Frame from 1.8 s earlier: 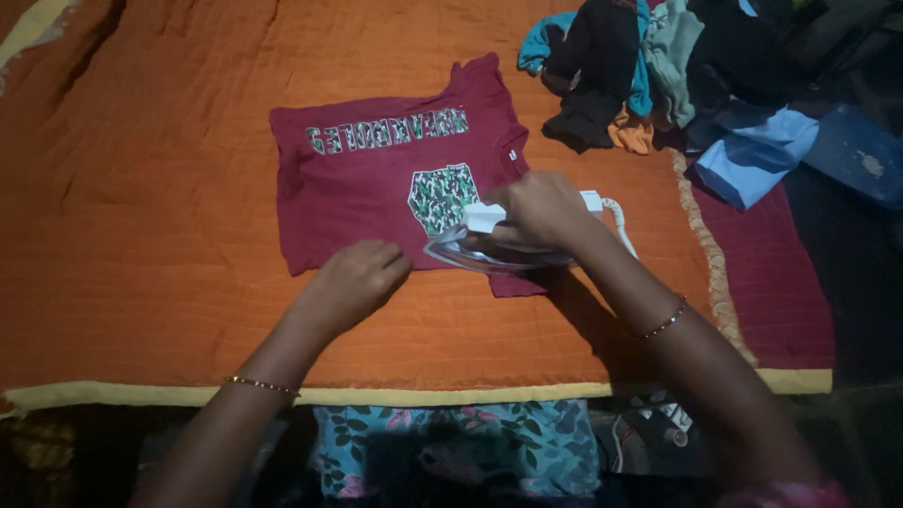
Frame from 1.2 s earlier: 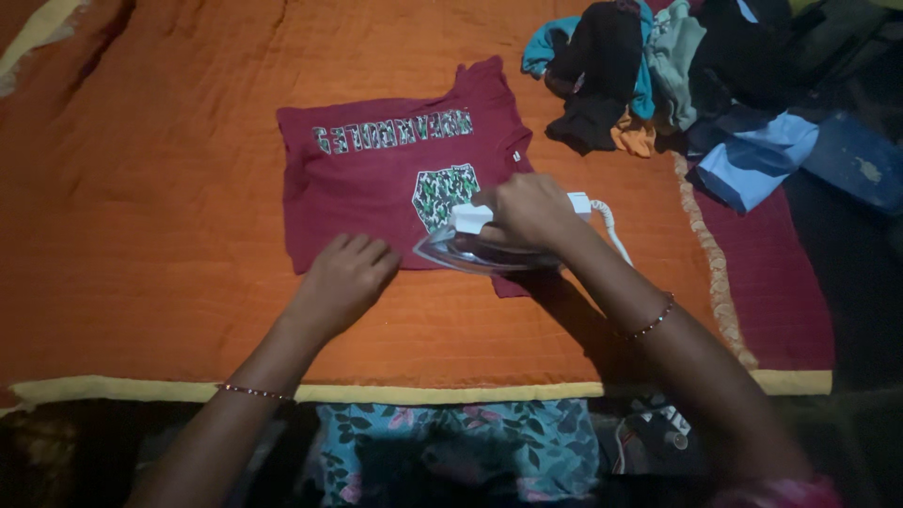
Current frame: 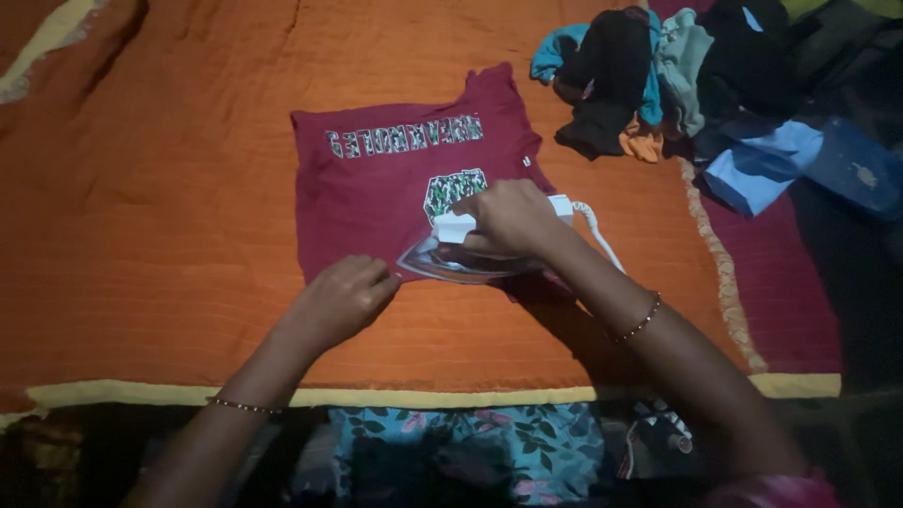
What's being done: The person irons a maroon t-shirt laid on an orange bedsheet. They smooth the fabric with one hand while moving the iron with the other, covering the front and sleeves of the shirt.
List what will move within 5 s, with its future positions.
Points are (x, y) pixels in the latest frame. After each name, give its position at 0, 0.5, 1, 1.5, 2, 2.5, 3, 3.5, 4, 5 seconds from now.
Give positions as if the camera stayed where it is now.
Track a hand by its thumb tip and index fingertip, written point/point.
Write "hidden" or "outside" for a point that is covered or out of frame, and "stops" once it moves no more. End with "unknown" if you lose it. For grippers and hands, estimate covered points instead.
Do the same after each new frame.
white and chrome clothes iron: (483, 248) (463, 246) (453, 246) (431, 245) (418, 245) (399, 245) (389, 242) (404, 253) (397, 246) (390, 248)
left hand: (388, 289)/(387, 284) (370, 286)/(372, 274) (327, 290)/(332, 283) (321, 292)/(323, 285) (320, 292)/(321, 282) (323, 168)/(309, 167) (322, 176)/(299, 191) (320, 176)/(301, 191) (316, 173)/(300, 184) (303, 169)/(299, 182)
right hand: (457, 244)/(460, 214) (439, 238)/(439, 210) (425, 238)/(431, 208) (400, 236)/(412, 216) (397, 233)/(410, 219) (380, 235)/(385, 219) (365, 226)/(374, 216) (386, 253)/(383, 230) (374, 235)/(391, 221) (370, 240)/(377, 223)

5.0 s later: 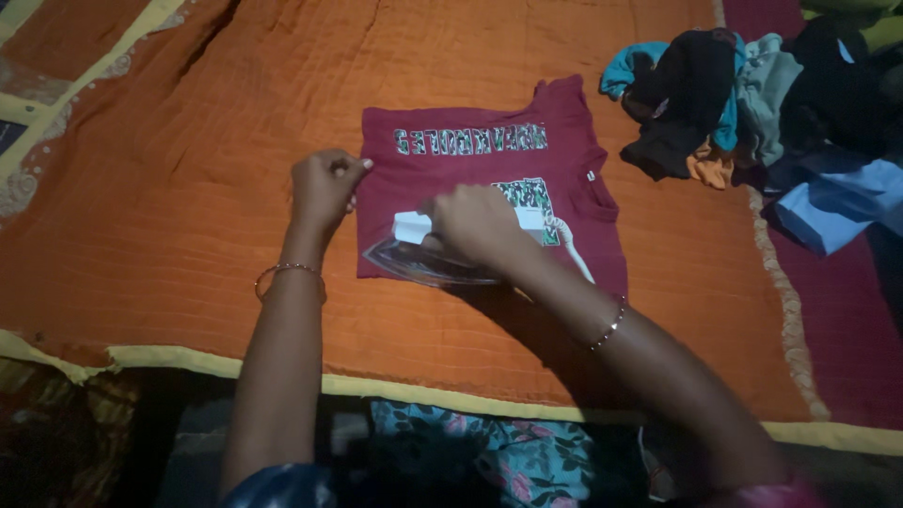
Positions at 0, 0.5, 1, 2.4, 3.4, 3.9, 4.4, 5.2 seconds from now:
white and chrome clothes iron: (447, 250) (442, 237) (445, 262) (576, 257) (651, 276) (654, 273) (663, 296) (640, 306)
left hand: (370, 163)/(364, 176) (369, 163)/(365, 172) (367, 162)/(364, 170) (370, 162)/(363, 173) (549, 328)/(555, 281) (546, 320)/(552, 279) (521, 266)/(523, 259) (520, 263)/(520, 259)
right hand: (428, 240)/(436, 224) (416, 216)/(428, 203) (424, 262)/(433, 243) (553, 231)/(574, 223) (628, 231)/(653, 231) (630, 242)/(648, 229) (645, 284)/(649, 252) (623, 302)/(622, 271)

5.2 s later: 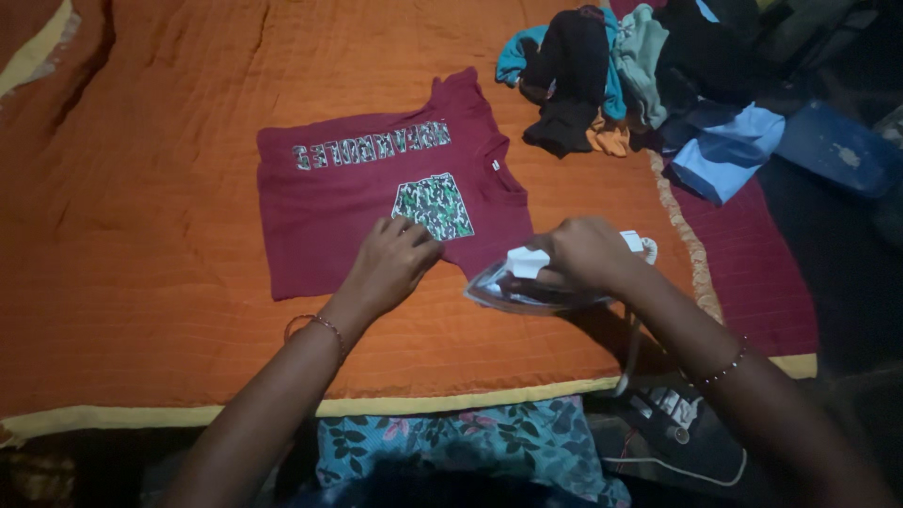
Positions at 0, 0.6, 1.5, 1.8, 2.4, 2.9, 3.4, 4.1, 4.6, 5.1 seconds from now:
white and chrome clothes iron: (553, 279) (561, 271) (545, 277) (534, 284) (608, 243) (548, 129) (494, 155) (457, 156) (505, 146) (506, 154)
left hand: (436, 256)/(436, 253) (436, 259)/(437, 254) (436, 260)/(435, 250) (439, 269)/(434, 262) (381, 226)/(345, 173) (281, 133)/(247, 133) (255, 112)/(244, 115) (370, 180)/(352, 166) (368, 278)/(369, 263) (366, 289)/(364, 282)
right hand: (537, 278)/(533, 249) (544, 262)/(541, 233) (525, 272)/(526, 245) (518, 282)/(515, 257) (595, 225)/(598, 195) (535, 115)/(529, 78) (478, 134)/(491, 121) (438, 142)/(456, 131) (491, 130)/(496, 113) (491, 134)/(501, 118)

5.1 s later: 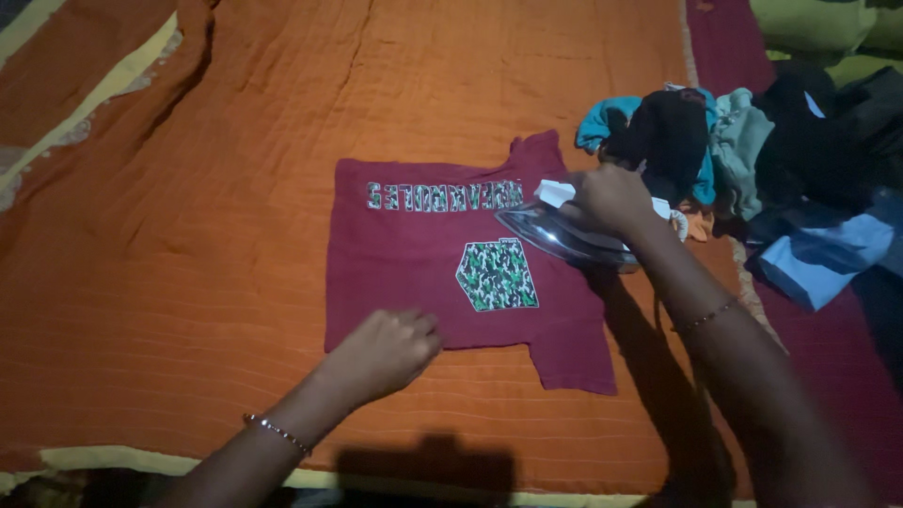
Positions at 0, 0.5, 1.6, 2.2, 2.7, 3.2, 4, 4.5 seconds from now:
white and chrome clothes iron: (577, 229) (579, 230) (586, 247) (487, 313) (473, 297) (467, 305) (437, 293) (420, 275)
left hand: (430, 351)/(426, 342) (457, 313)/(431, 251) (373, 209)/(345, 191) (363, 208)/(349, 204) (363, 212)/(353, 214) (354, 207)/(349, 211) (349, 210)/(345, 209) (323, 190)/(318, 194)
right hand: (566, 208)/(575, 194) (563, 208)/(570, 190) (556, 207)/(600, 210) (456, 261)/(498, 280) (437, 245)/(469, 265) (426, 257)/(459, 276) (395, 253)/(431, 266) (380, 237)/(419, 246)

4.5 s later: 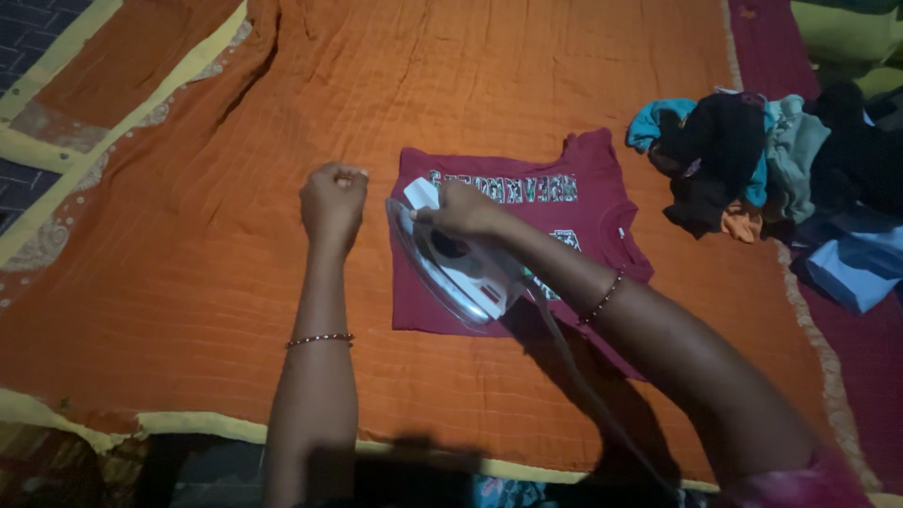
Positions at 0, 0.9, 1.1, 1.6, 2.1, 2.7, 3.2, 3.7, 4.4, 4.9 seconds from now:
white and chrome clothes iron: (451, 258) (461, 317) (451, 290) (445, 278) (470, 352) (629, 387) (651, 231) (630, 221) (621, 217) (611, 199)
left hand: (363, 172)/(357, 176) (358, 171)/(354, 177) (358, 170)/(354, 175) (355, 166)/(350, 171) (351, 162)/(347, 168) (449, 325)/(452, 290) (443, 327)/(432, 324) (540, 153)/(529, 152) (536, 131)/(525, 138) (539, 137)/(537, 140)
right hand: (415, 219)/(451, 231) (418, 280)/(454, 284) (413, 250)/(446, 264) (407, 239)/(438, 246) (426, 326)/(462, 324) (601, 357)/(623, 352) (626, 177)/(652, 173) (619, 160)/(644, 169) (608, 165)/(631, 173) (605, 149)/(626, 156)

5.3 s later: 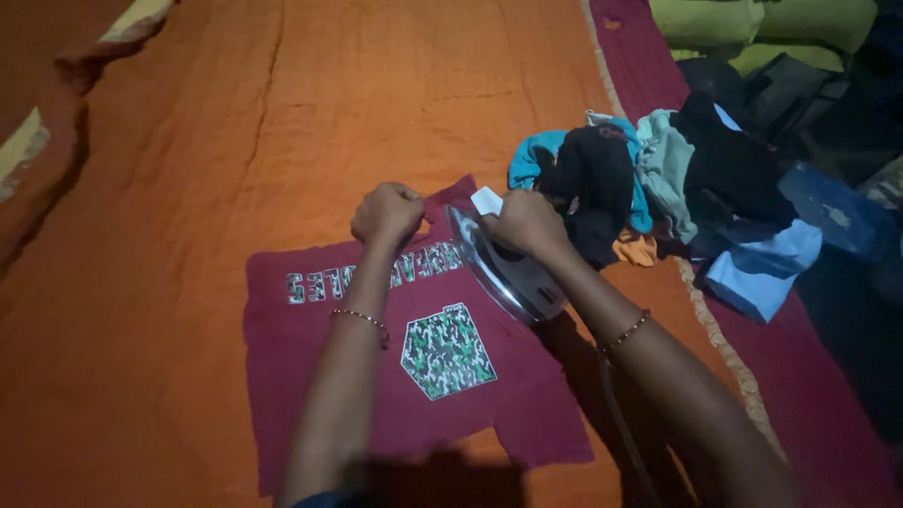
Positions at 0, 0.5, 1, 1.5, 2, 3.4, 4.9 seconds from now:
white and chrome clothes iron: (508, 261) (515, 260) (519, 256) (503, 239) (497, 262) (481, 252) (460, 233)
left hand: (416, 204)/(417, 207) (413, 205)/(414, 208) (411, 206)/(411, 208) (418, 204)/(414, 204) (412, 205)/(405, 205) (415, 208)/(409, 209) (395, 181)/(392, 210)
right hand: (484, 219)/(504, 216) (489, 219)/(515, 216) (494, 202)/(520, 207) (479, 192)/(504, 193) (474, 223)/(494, 216) (458, 213)/(477, 203) (438, 195)/(460, 188)

